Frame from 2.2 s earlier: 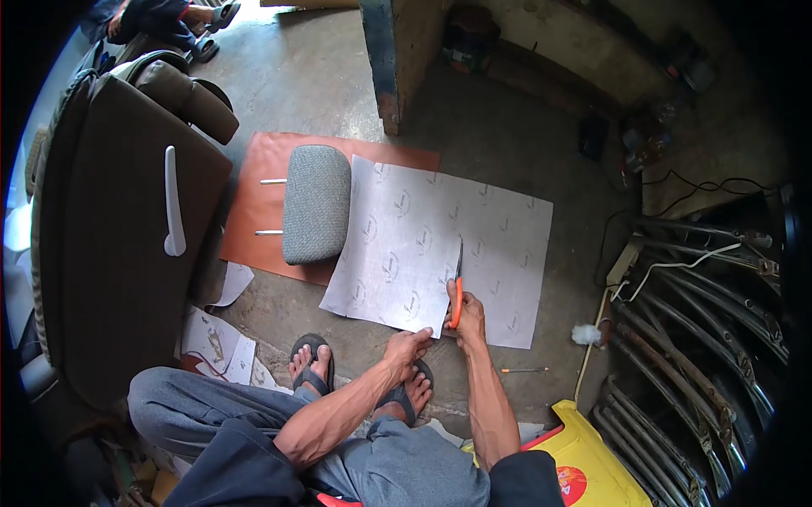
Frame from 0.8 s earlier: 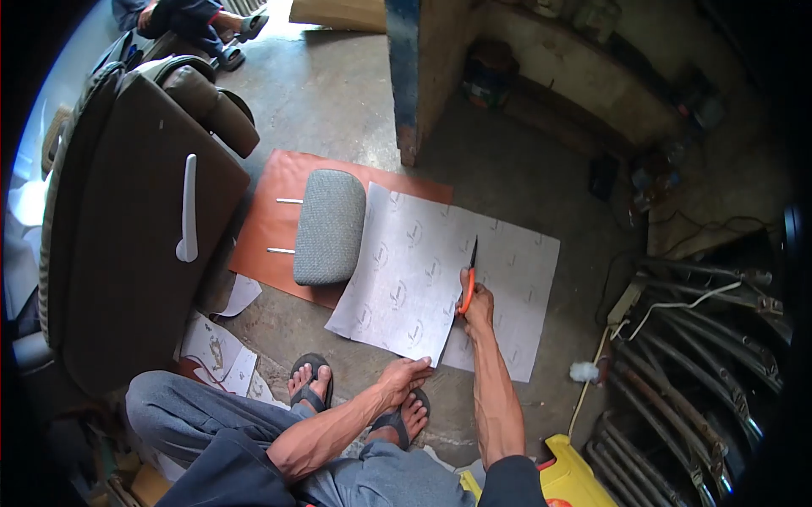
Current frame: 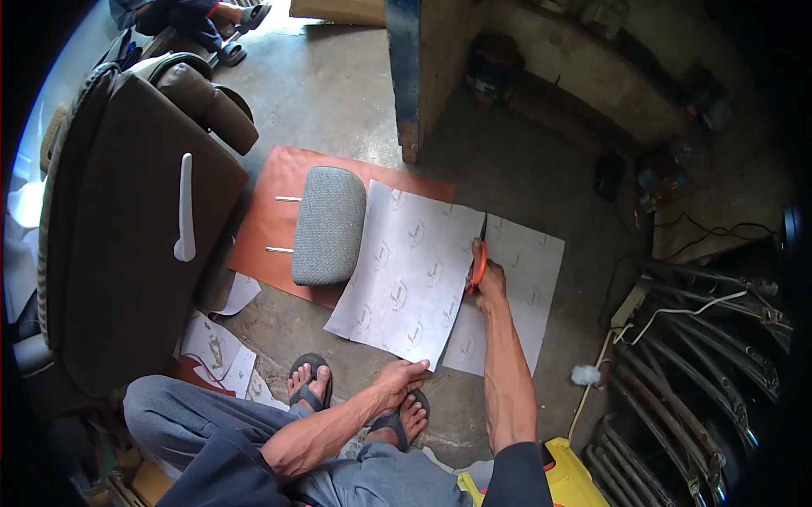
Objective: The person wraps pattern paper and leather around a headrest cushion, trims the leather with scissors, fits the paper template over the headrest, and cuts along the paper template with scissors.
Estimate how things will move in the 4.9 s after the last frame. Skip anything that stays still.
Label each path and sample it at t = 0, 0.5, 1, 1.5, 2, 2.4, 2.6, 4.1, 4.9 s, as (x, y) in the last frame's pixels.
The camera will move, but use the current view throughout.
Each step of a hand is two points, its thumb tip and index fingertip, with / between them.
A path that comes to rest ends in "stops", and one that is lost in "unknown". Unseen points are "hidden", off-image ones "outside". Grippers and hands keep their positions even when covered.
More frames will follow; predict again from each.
orange-handled scissors: (481, 250) (528, 287) (532, 295) stops
grey headrest cushion: (329, 226) (329, 226) (330, 224) (349, 270) hidden hidden hidden (350, 312) (312, 309)
white-backed leather sheet with printed logos: (407, 275) (411, 292) (406, 308) (426, 351) (344, 328) (352, 302) (354, 302) (313, 349) (246, 355)
left hand: (426, 362)/(427, 367) (424, 380)/(424, 388) (319, 264)/(307, 230) (341, 311)/(312, 281) (256, 279)/(293, 274) (297, 288)/(303, 287) (298, 293)/(294, 292) (279, 283)/(330, 277) (235, 257)/(303, 251)
right hand: (476, 243)/(473, 269) (514, 294)/(535, 291) (452, 318)/(462, 308) (423, 371)/(426, 346) (395, 320)/(403, 297) (412, 314)/(419, 298) (426, 306)/(442, 289) (307, 336)/(370, 290) (275, 399)/(346, 307)

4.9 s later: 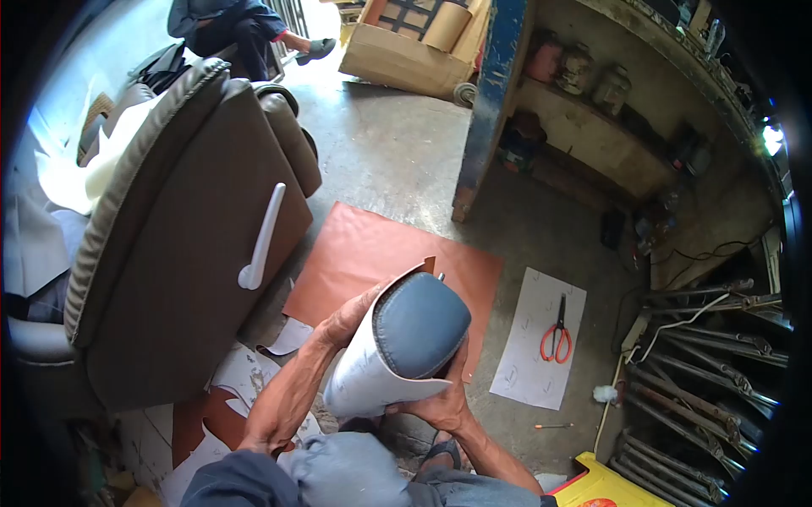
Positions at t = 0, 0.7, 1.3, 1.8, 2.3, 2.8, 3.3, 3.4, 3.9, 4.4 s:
orange-handled scissors: (558, 330) (558, 330) (553, 333) (466, 388) (437, 389) (449, 385) (443, 383) (438, 368) (418, 352) (355, 379)
white-backed leather sheet with printed logos: (364, 369) (366, 360) (379, 351) (385, 350) (366, 354) (388, 344) (385, 340) (390, 342) (376, 350) (378, 338)
left hand: (373, 279)/(418, 282) (383, 341)/(389, 327) (378, 359)/(380, 341) (387, 349)/(389, 333) (382, 358)/(385, 339) (408, 325)/(409, 308) (412, 324)/(413, 306) (412, 325)/(414, 307) (394, 371)/(402, 348) (363, 395)/(374, 374)
right hand: (387, 410)/(461, 323) (490, 368)/(506, 342) (549, 340)/(560, 335) (446, 423)/(474, 380) (432, 415)/(458, 374) (435, 411)/(452, 389) (429, 405)/(441, 387) (421, 393)/(438, 373) (402, 378)/(428, 350) (365, 397)/(375, 366)

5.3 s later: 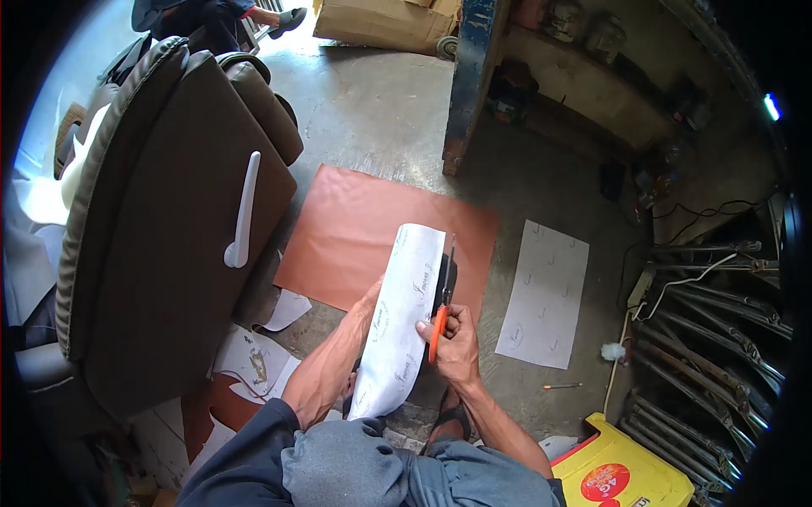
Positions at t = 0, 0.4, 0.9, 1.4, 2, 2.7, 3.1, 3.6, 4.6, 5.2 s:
orange-handled scissors: (444, 304) (445, 279) (438, 308) (465, 297) (461, 314) (465, 319) (464, 320) (464, 322) (345, 284) (353, 314)
grey headrest cushion: (435, 302) (425, 285) (414, 296) hidden hidden hidden hidden hidden (330, 297) (340, 298)
white-backed leather sheet with printed logos: (401, 321) (405, 316) (394, 327) (416, 321) (411, 332) (411, 333) (412, 335) (413, 332) (303, 305) (318, 307)
left hand: (403, 269)/(430, 263) (393, 252)/(422, 249) (369, 270)/(400, 270) (383, 265)/(417, 268) (381, 282)/(375, 292) (371, 278)/(368, 290) (376, 281)/(370, 292) (446, 324)/(436, 287) (304, 300)/(287, 263) (323, 299)/(306, 254)
right hand: (419, 322)/(437, 312) (426, 298)/(445, 285) (415, 330)/(438, 316) (447, 312)/(468, 306) (449, 323)/(459, 324) (448, 330)/(463, 326) (447, 332)/(462, 327) (447, 332)/(461, 329) (330, 309)/(347, 292) (340, 329)/(354, 332)

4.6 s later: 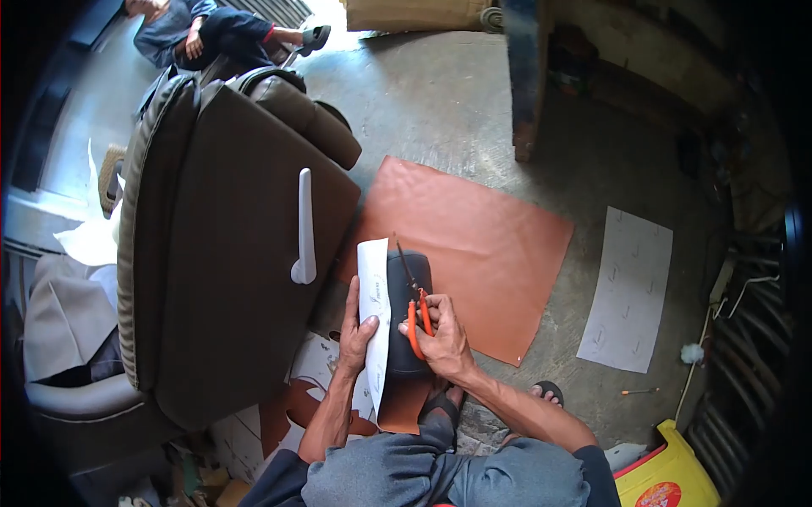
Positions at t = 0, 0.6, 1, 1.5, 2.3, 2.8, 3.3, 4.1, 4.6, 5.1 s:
orange-handled scissors: (417, 300) (426, 331) (421, 313) (428, 313) (432, 281) (431, 267) (428, 252) (410, 235) (396, 236) (396, 232)
white-backed leather sheet with printed logos: (374, 323) (390, 327) (392, 329) (390, 328) (385, 327) (381, 327) (382, 329) (384, 331) hidden hidden
left hand: (374, 320)/(355, 279) (394, 318)/(373, 272) (407, 321)/(383, 271) stops
right hand: (402, 328)/(420, 307) (412, 349)/(428, 348) (402, 328)/(426, 333) (414, 329)/(432, 330) (423, 292)/(449, 304) (428, 277)/(452, 288) (426, 262)/(461, 267) (403, 244)/(462, 232) (383, 248)/(444, 238) (380, 248)/(447, 235)

